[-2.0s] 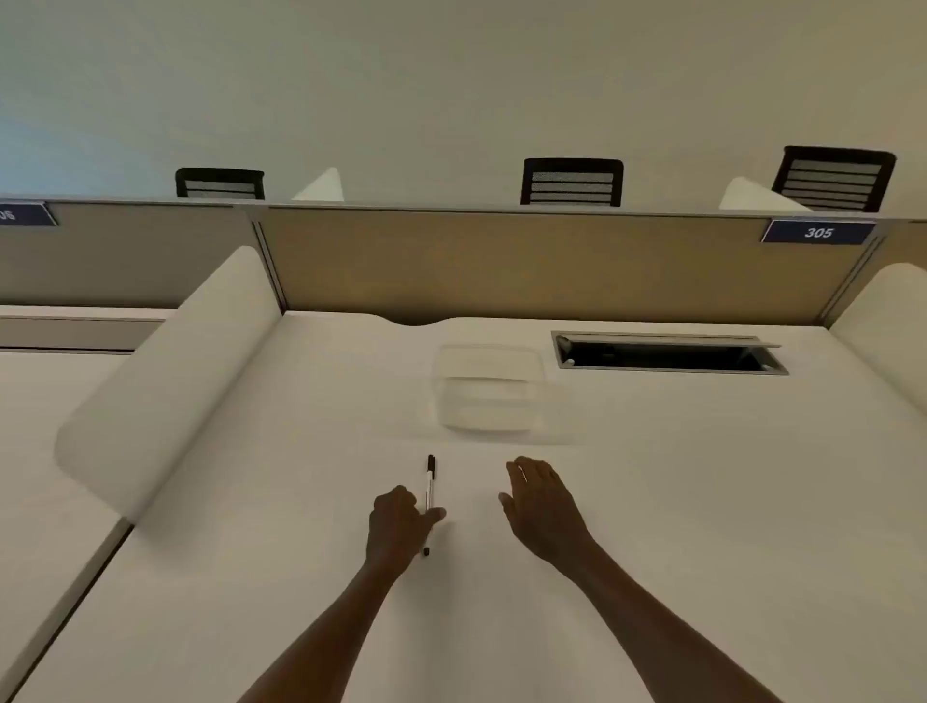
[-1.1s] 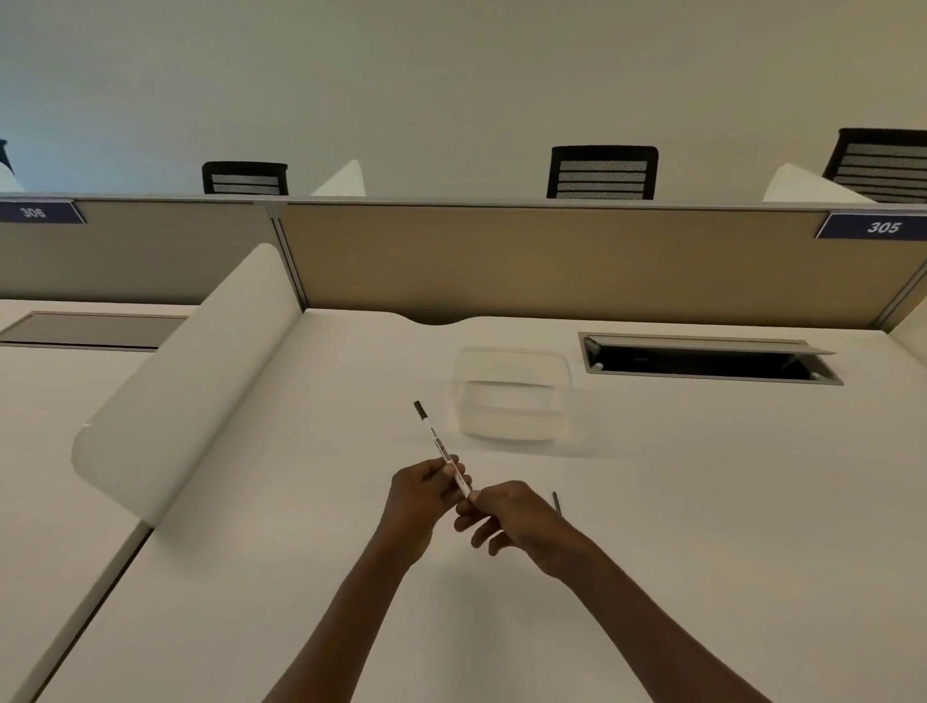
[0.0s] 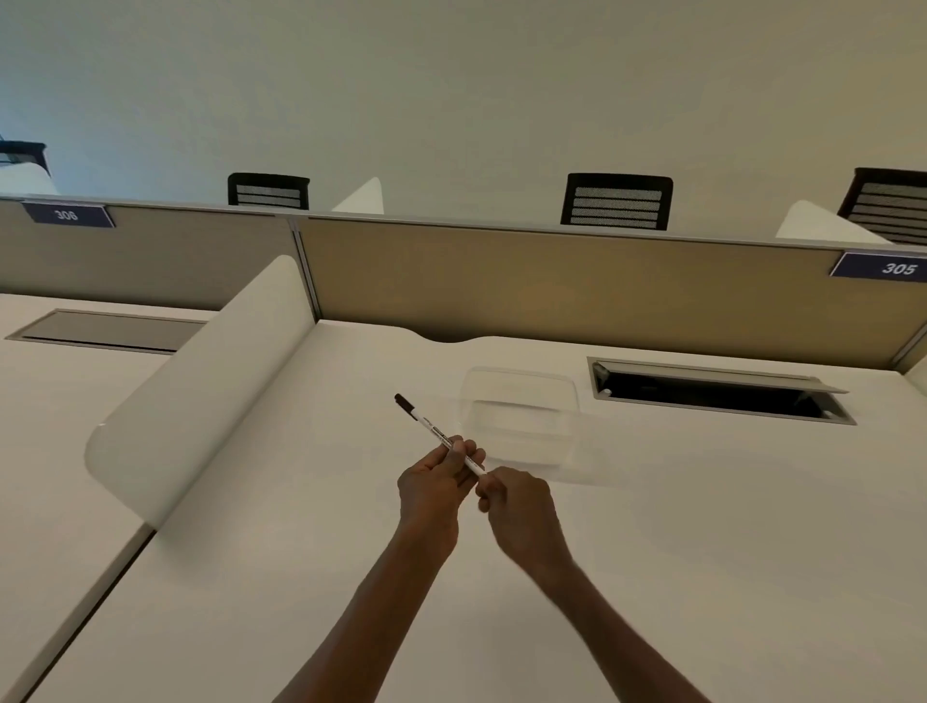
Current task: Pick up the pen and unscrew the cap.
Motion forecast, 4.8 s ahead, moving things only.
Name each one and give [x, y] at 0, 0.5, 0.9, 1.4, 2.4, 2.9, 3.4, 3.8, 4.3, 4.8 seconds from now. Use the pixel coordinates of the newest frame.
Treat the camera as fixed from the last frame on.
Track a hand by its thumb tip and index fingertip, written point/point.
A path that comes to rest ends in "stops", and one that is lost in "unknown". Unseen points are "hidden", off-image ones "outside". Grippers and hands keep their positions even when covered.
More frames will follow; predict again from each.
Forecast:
white pen barrel with black end: [442, 436] [437, 422] [440, 415] [434, 409] [425, 411] [420, 404] [429, 402] [434, 401] [424, 408] [435, 407]
left hand: [464, 446]/[470, 442] [460, 432]/[466, 425] [453, 422]/[465, 415] [457, 412]/[467, 411] [445, 415]/[455, 414] [448, 407]/[453, 408] [457, 419]/[466, 410] [459, 423]/[468, 417] [459, 420]/[460, 413] [448, 428]/[461, 416]
right hand: [494, 483]/[482, 502] [492, 459]/[475, 478] [484, 447]/[460, 470] [502, 447]/[488, 456] [477, 444]/[465, 463] [484, 433]/[470, 446] [472, 435]/[462, 445] [470, 437]/[469, 471] [468, 438]/[464, 465] [457, 448]/[447, 464]

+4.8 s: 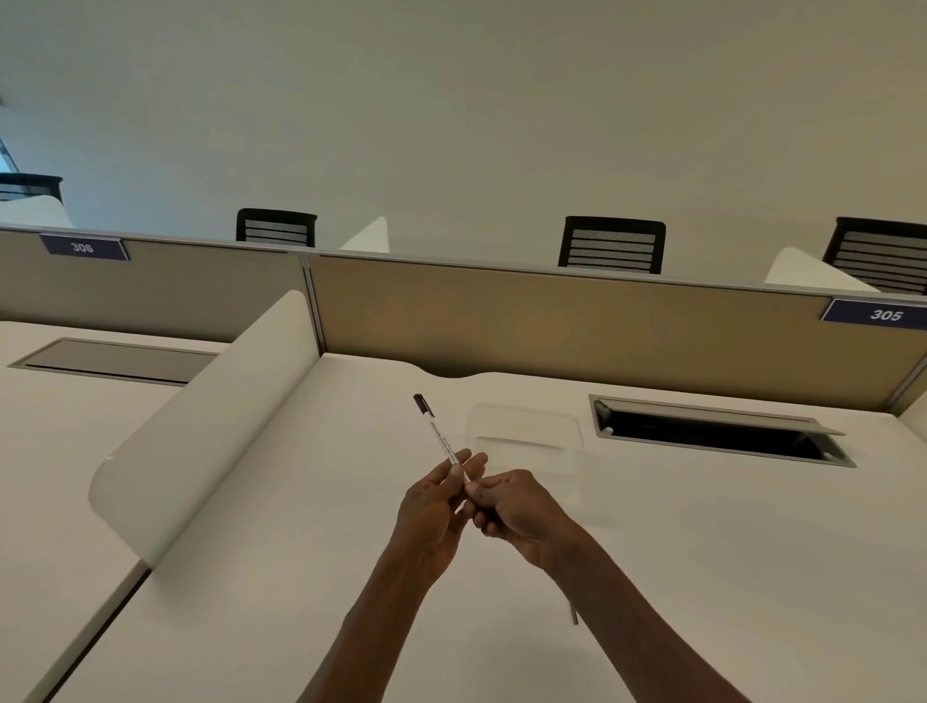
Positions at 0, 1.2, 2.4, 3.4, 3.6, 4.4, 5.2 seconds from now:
white pen barrel with black end: [445, 445] [428, 472] [419, 506] [421, 513] [421, 512] [414, 515] [422, 490]
short black pen cap: hidden hidden [490, 494] [473, 490] [473, 486] [467, 485] [507, 480]
left hand: [458, 467]/[470, 454] [459, 473]/[467, 490] [467, 501]/[473, 485] [457, 503]/[461, 490] [455, 500]/[460, 489] [449, 500]/[454, 493] [434, 482]/[443, 476]
right hand: [467, 488]/[457, 504] [483, 487]/[487, 514] [485, 480]/[487, 501] [482, 490]/[478, 490] [467, 465]/[475, 475] [482, 486]/[472, 481] [524, 492]/[514, 489]

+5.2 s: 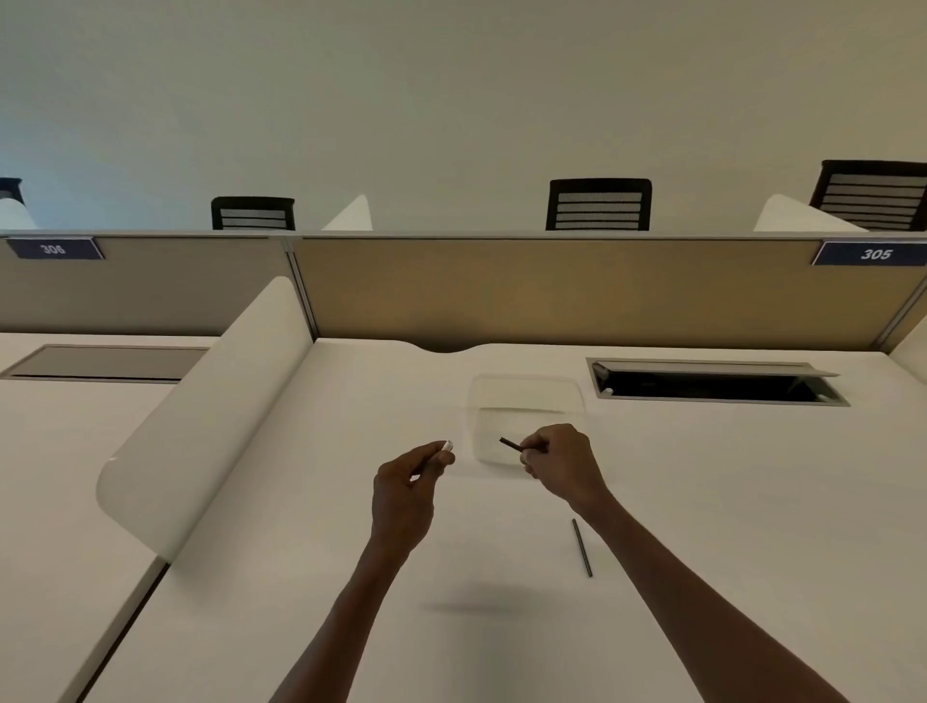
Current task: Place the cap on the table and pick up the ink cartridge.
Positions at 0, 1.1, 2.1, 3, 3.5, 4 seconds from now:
white pen barrel with black end: [432, 461] [431, 487] [474, 466] [483, 461] [507, 485] [454, 490]
short black pen cap: [514, 445] [533, 537] hidden hidden [529, 533] [529, 533]
left hand: [443, 453]/[452, 446] [444, 480]/[452, 468] [481, 458]/[487, 452] [487, 453]/[496, 440] [430, 524]/[397, 493] [421, 533]/[387, 499]
right hand: [533, 455]/[522, 453] [536, 549]/[546, 552] [465, 489]/[457, 514] [478, 475]/[469, 479] [516, 479]/[526, 477] [454, 486]/[458, 452]

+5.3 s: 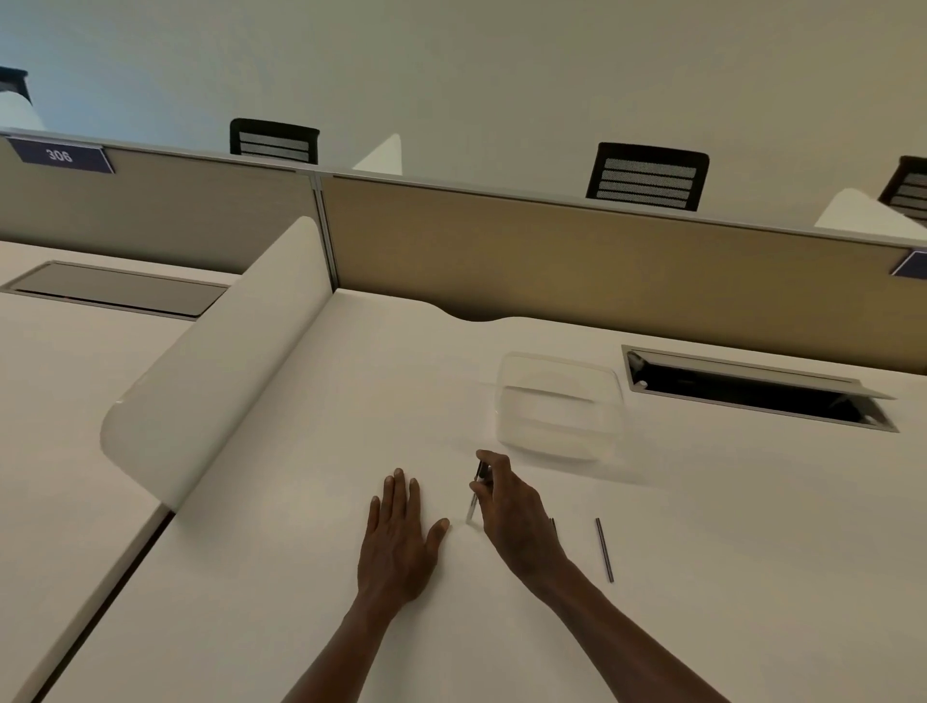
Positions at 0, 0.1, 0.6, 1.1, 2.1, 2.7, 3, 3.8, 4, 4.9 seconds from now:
white pen barrel with black end: [477, 493] [475, 495] [474, 492] [469, 491] [467, 492] [469, 489] [471, 487] [467, 482] [466, 476] [465, 447]
right hand: [475, 485]/[477, 454] [476, 486]/[477, 456] [473, 487]/[477, 458] [468, 485]/[469, 457] [464, 485]/[464, 456] [465, 492]/[467, 459] [466, 489]/[468, 456] [464, 478]/[464, 454] [467, 471]/[466, 444] [467, 438]/[464, 420]

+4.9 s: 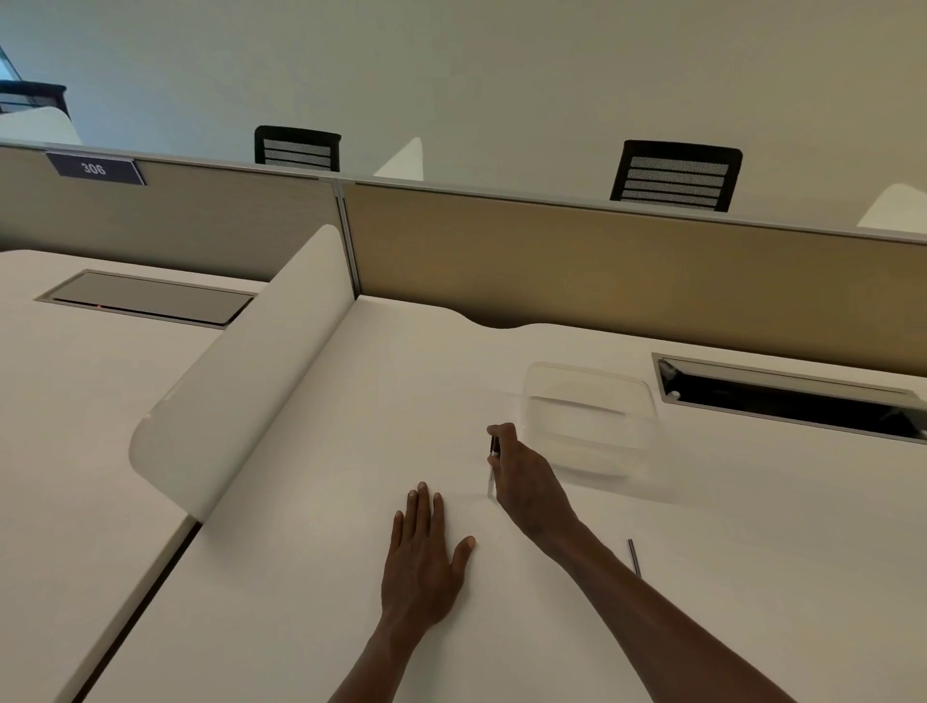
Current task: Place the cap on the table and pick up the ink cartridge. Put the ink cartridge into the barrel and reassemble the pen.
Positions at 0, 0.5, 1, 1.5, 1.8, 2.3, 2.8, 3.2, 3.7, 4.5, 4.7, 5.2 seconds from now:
white pen barrel with black end: [492, 465] [496, 494] [492, 517] [494, 509] [491, 504] [494, 483] [506, 405] [500, 455] [466, 464] [463, 459] [470, 451] [481, 443]
thin dark ink cartridge: hidden hidden hidden hidden hidden [487, 534] [498, 502] [498, 502] [498, 502] [521, 443] [559, 392] [581, 417]
left hand: [466, 537]/[431, 491] [465, 537]/[431, 491] [466, 537]/[430, 490] [466, 537]/[431, 491] [466, 537]/[429, 491] [466, 537]/[430, 491] [465, 537]/[430, 491] [482, 505]/[449, 465] [477, 480]/[483, 475] [478, 474]/[478, 467] [486, 467]/[485, 459] [495, 457]/[496, 449]
right hand: [494, 455]/[491, 437] [495, 487]/[494, 457] [490, 512]/[488, 479] [491, 505]/[489, 478] [488, 496]/[482, 469] [491, 472]/[490, 436] [509, 394]/[517, 352] [495, 437]/[493, 405] [516, 454]/[514, 462] [521, 460]/[525, 472] [563, 406]/[563, 413] [600, 416]/[592, 418]

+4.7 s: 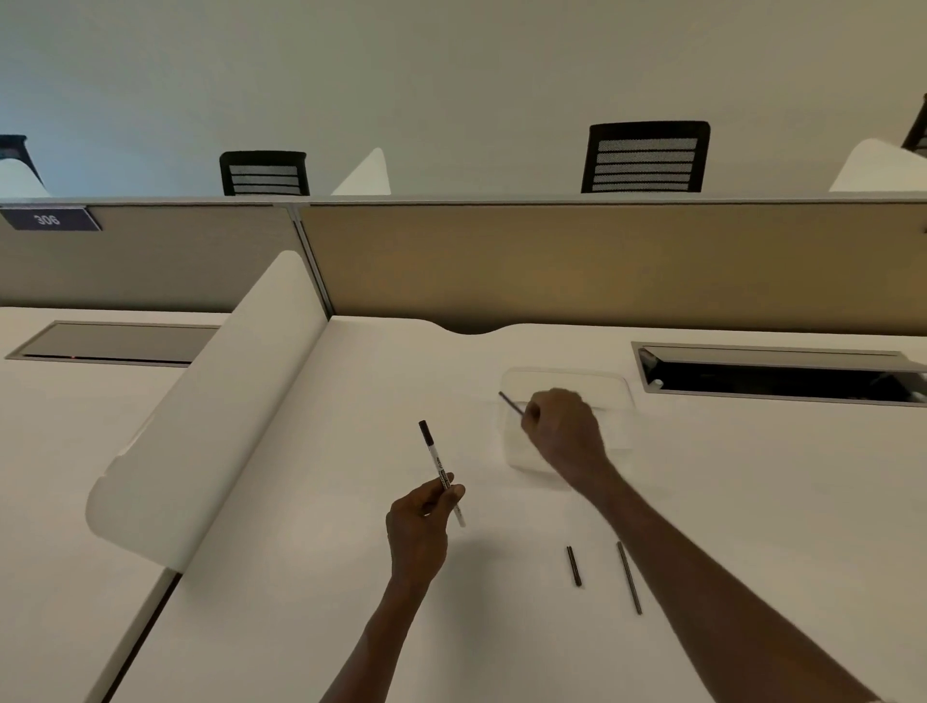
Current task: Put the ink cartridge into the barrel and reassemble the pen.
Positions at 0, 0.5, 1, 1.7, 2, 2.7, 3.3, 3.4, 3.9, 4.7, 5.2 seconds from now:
white pen barrel with black end: [442, 473] [452, 462] [461, 476] [458, 521] [467, 533] [509, 534] [506, 524] [507, 525] [510, 519] [517, 521] [530, 519]
thin dark ink cartridge: [516, 407] [554, 423] [560, 419] [572, 421] stops
thin dark ink cartridge: [630, 578] [630, 578] [630, 578] [630, 578] [630, 578] [630, 578] [630, 578] [630, 578] [630, 578] [613, 525] [577, 472]
left hand: [460, 487]/[458, 480] [469, 475]/[468, 468] [481, 487]/[478, 477] [484, 525]/[489, 523] [486, 535]/[498, 549] [506, 546]/[514, 521] [510, 533]/[515, 516] [512, 533]/[516, 516] [514, 528]/[519, 511] [522, 527]/[527, 514] [538, 533]/[540, 514]
right hand: [533, 414]/[535, 421] [578, 416]/[571, 419] [557, 421]/[551, 429] [509, 557]/[505, 549] [520, 537]/[515, 536] [531, 526]/[517, 520] [568, 500]/[565, 521] [581, 507]/[592, 531] [620, 564]/[642, 554] [615, 515]/[614, 490] [586, 458]/[587, 435]

